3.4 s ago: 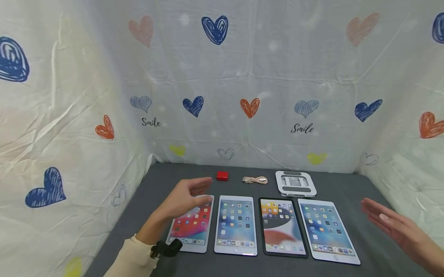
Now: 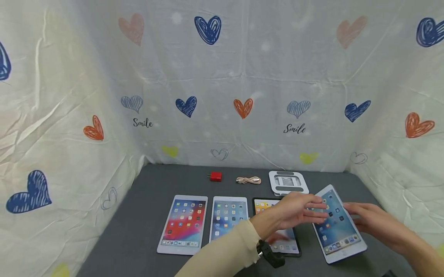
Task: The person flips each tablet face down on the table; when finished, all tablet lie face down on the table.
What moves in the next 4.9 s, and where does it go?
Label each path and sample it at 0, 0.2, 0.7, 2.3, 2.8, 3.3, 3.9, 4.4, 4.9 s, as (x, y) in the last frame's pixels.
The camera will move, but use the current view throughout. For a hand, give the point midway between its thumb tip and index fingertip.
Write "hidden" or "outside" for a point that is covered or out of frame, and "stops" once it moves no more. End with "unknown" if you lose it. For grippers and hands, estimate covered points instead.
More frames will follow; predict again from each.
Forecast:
gold tablet with white bezel and blue wallpaper: (337, 223) (330, 223) (315, 222) (327, 232) stops
left hand: (321, 201) (320, 197) (306, 196) (305, 219) (288, 213) (252, 200) (252, 216) (255, 220) (254, 219)
right hand: (341, 206) (334, 203) (317, 209) (343, 223) (341, 220) (325, 215) (304, 219) (301, 222) (300, 219)

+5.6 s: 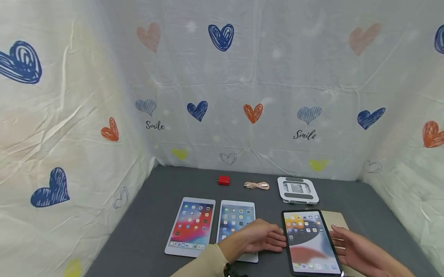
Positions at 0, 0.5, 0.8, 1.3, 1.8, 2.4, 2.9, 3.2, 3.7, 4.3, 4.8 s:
gray tablet with black bezel: (310, 241) (322, 241) (320, 240) (311, 238) (295, 233) (283, 240) (286, 238) stops
left hand: (282, 234) (293, 226) (301, 221) (299, 215) (286, 216) (260, 223) (266, 223) (273, 225) (269, 229) (226, 224) (209, 218)
right hand: (325, 231) (336, 228) (332, 224) (321, 219) (302, 225) (304, 239) (307, 235) (308, 233) (308, 231) (287, 223) (267, 221)

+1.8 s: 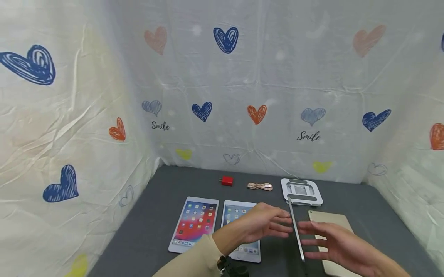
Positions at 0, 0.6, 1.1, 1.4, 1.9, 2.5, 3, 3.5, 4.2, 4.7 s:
gray tablet with black bezel: (297, 233) (285, 240) (289, 239) stops
gold tablet with white bezel and blue wallpaper: (241, 230) (241, 230) (241, 230) (241, 230) (241, 230) (241, 230) (241, 230) (241, 230) (241, 230) (257, 233)
left hand: (288, 216) (262, 223) (269, 223) (276, 226) (272, 229) (229, 223) (212, 217) (216, 217) (220, 219) (233, 224)
right hand: (304, 226) (306, 240) (310, 237) (310, 234) (311, 232) (290, 223) (269, 221) (263, 226) (262, 223) (274, 222)

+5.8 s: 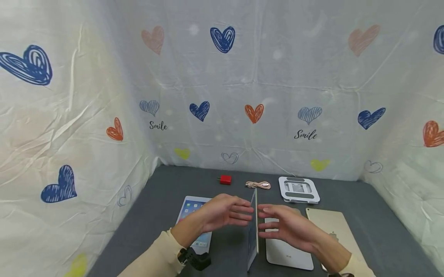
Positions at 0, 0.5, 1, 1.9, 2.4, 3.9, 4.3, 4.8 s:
gold tablet with white bezel and blue wallpaper: (253, 229) (240, 229) (232, 231) (236, 232) (239, 230) stops
left hand: (247, 204) (232, 205) (216, 211) (216, 216) (223, 216) (191, 212) (174, 207) (169, 213)
right hand: (259, 209) (244, 211) (253, 220) (258, 227) (260, 224) (246, 210) (227, 210) (216, 214)

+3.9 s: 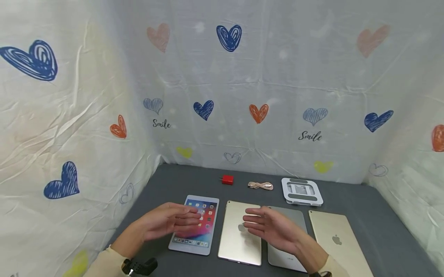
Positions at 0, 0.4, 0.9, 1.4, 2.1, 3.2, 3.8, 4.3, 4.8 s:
gold tablet with white bezel and red wallpaper: (195, 224) (195, 224) (195, 224) (196, 223) (216, 224) (212, 215) (199, 217) (193, 221) (196, 223)
left hand: (193, 212) (176, 206) (171, 212) (175, 212) (195, 210) (209, 193) (189, 192) (178, 205) (181, 209)
right hand: (249, 211) (229, 211) (218, 214) (219, 212) (232, 209) (218, 198) (214, 210) (213, 217) (216, 217)

